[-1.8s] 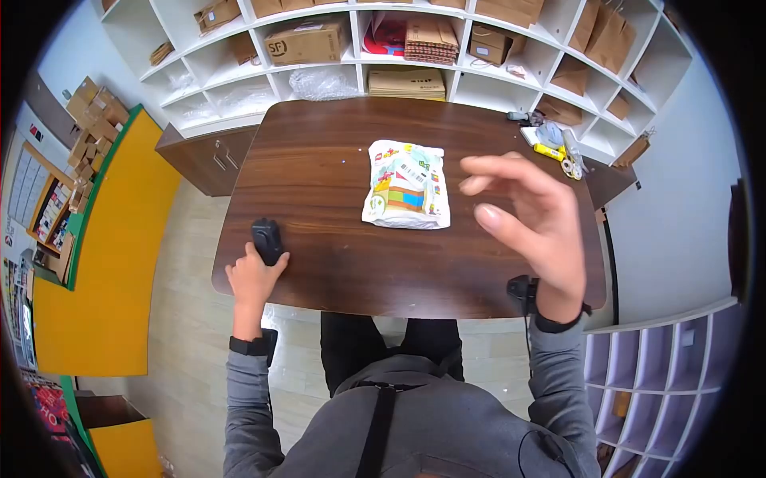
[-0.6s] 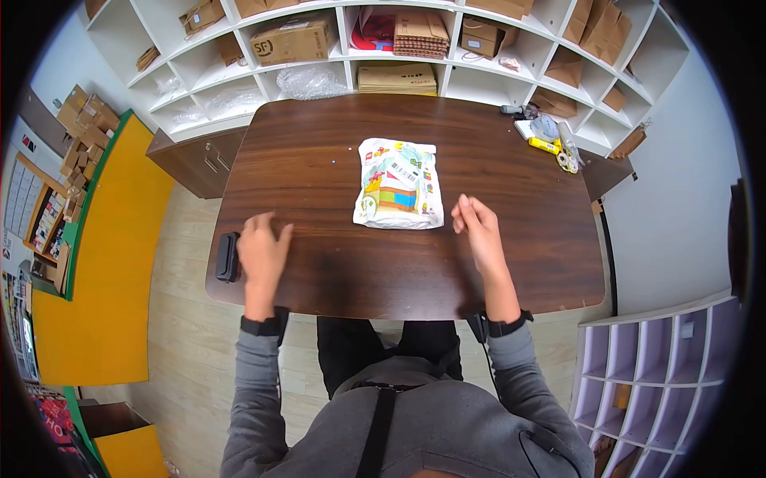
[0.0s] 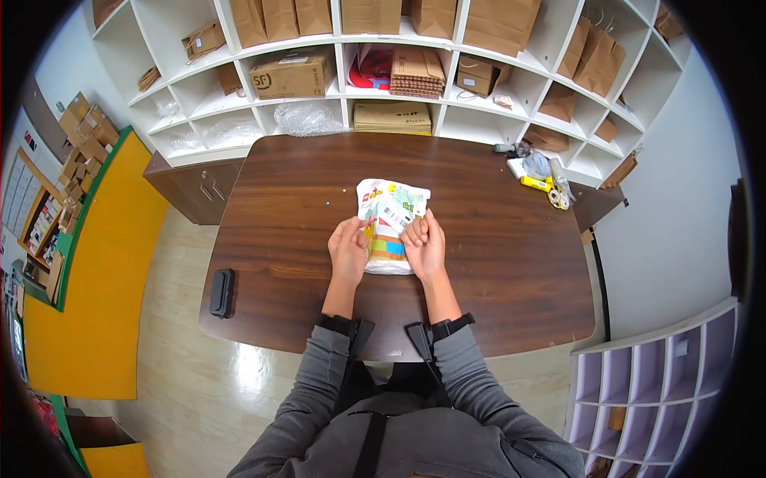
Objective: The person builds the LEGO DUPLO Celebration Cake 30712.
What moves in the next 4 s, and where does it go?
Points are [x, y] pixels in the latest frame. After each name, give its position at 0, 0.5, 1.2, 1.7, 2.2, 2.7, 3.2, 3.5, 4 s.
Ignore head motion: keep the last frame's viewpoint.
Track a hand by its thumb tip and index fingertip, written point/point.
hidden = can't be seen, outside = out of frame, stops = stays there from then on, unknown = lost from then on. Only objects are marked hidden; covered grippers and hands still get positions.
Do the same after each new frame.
left hand: [353, 216]/[358, 217] [312, 222]/[320, 237] [311, 225]/[320, 241] [305, 224]/[322, 236] [306, 225]/[324, 233] [303, 228]/[321, 229] stops
right hand: [431, 208]/[427, 228] [442, 213]/[438, 237] [448, 215]/[443, 240] [449, 216]/[443, 239] [450, 215]/[442, 238] [457, 218]/[445, 237] stops

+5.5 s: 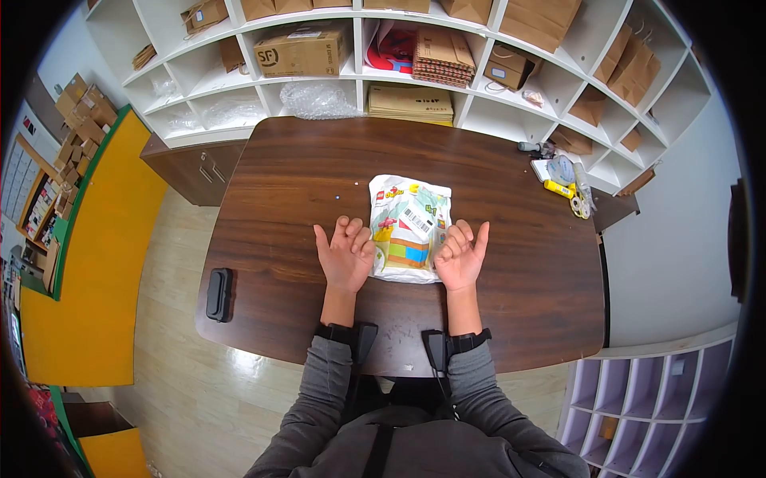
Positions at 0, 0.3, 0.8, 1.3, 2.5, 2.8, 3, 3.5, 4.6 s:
left hand: [312, 222]/[343, 220] [312, 222]/[342, 221] [313, 222]/[342, 222] [313, 222]/[343, 220] [317, 224]/[343, 223] [319, 224]/[341, 222] [345, 236]/[343, 220] [357, 239]/[341, 218] [351, 234]/[337, 217]
right hand: [486, 220]/[470, 237] [487, 220]/[470, 237] [469, 243]/[471, 234] [469, 254]/[470, 224] [472, 276]/[469, 224] [474, 274]/[471, 223] [475, 273]/[471, 223] [477, 272]/[474, 221] [481, 271]/[481, 222]

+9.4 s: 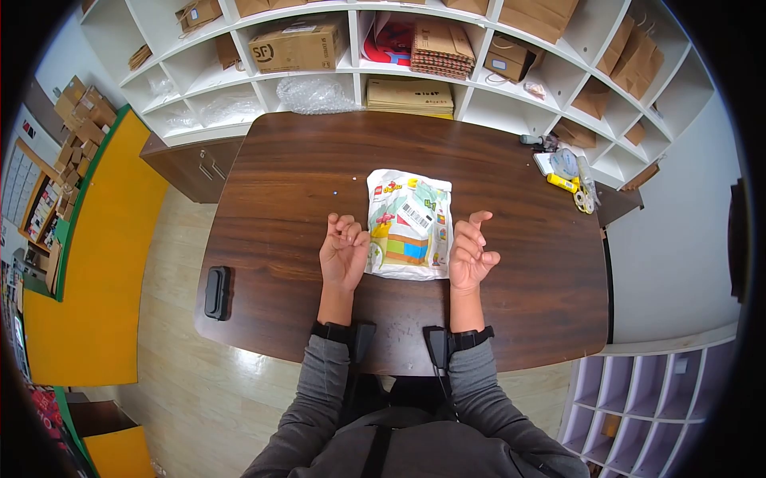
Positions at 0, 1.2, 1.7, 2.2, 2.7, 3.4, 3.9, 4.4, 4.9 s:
left hand: [347, 238]/[331, 215] [345, 237]/[332, 215] [343, 240]/[332, 215] [342, 241]/[336, 216] [327, 231]/[334, 240] [326, 245]/[334, 235] [325, 244]/[332, 235] [315, 252]/[328, 244] [294, 294]/[321, 271]
right hand: [485, 258]/[490, 213] [485, 254]/[489, 211] [487, 251]/[489, 209] [495, 223]/[484, 228] [492, 216]/[481, 239] [485, 221]/[481, 238] [478, 227]/[479, 239] [495, 234]/[496, 246] [533, 235]/[530, 250]

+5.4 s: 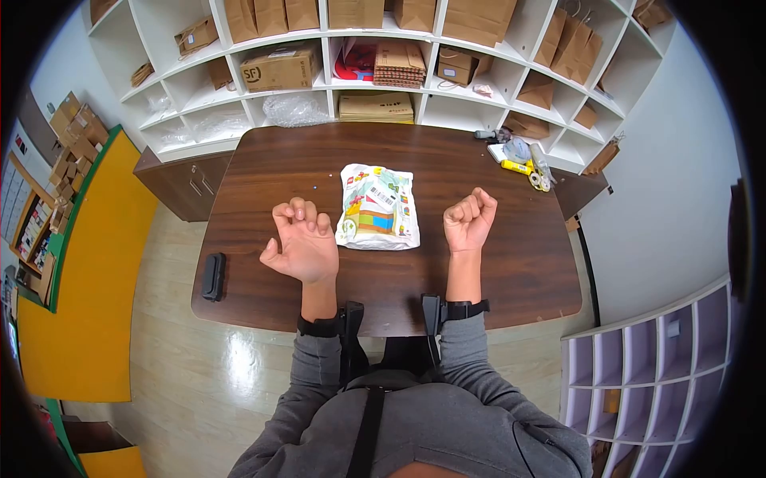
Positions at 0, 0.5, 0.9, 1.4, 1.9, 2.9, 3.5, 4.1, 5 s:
left hand: [269, 235]/[289, 214] [273, 237]/[297, 218] [396, 219]/[379, 183] [344, 258]/[353, 192] [336, 229]/[313, 168] [358, 201]/[350, 207] [340, 231]/[324, 224] [334, 218]/[315, 215] [320, 178]/[324, 186]
right hand: [483, 188]/[482, 207] [465, 189]/[469, 211] [400, 205]/[411, 208] [401, 257]/[401, 198] [425, 222]/[439, 173] [412, 203]/[420, 210] [417, 239]/[422, 241] [426, 234]/[427, 236] [442, 203]/[448, 211]

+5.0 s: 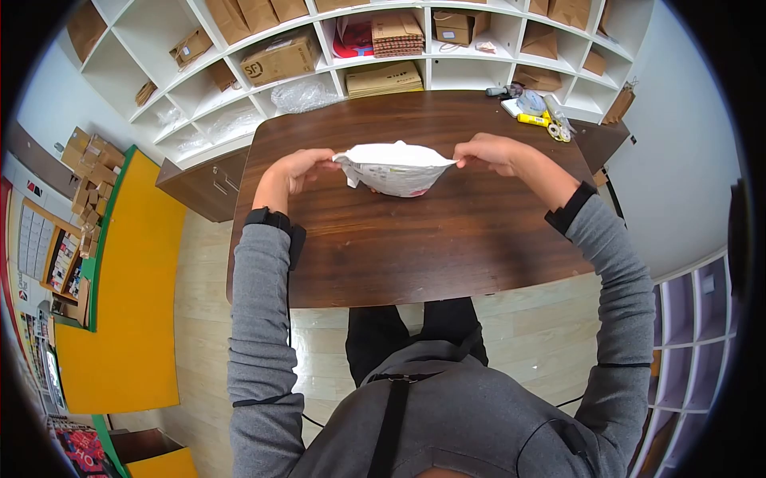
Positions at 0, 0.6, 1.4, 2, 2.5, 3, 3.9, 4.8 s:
white LEGO DUPLO bag: [396, 170] [393, 138] [444, 73] [531, 123] [526, 178] [522, 176] stops
folded instruction leaflet: hidden [394, 168] [394, 168] [394, 168] [394, 168] [394, 168] [394, 168] [501, 135]
coral flower brick: hidden [414, 190] [414, 190] [414, 190] [414, 190] [417, 194] [422, 201] [430, 201]
left hand: [332, 150]/[338, 157] [326, 119]/[334, 128] [397, 71]/[388, 74] [501, 140]/[495, 144] [499, 191]/[493, 193] [428, 155]/[400, 133] [401, 177]/[376, 162] [407, 192]/[384, 168]
right hand: [455, 156]/[463, 163] [457, 124]/[467, 129] [509, 81]/[511, 90] [570, 156]/[574, 157] [565, 203]/[568, 206] [541, 165]/[546, 154] [421, 178]/[426, 165] [514, 148]/[518, 148]

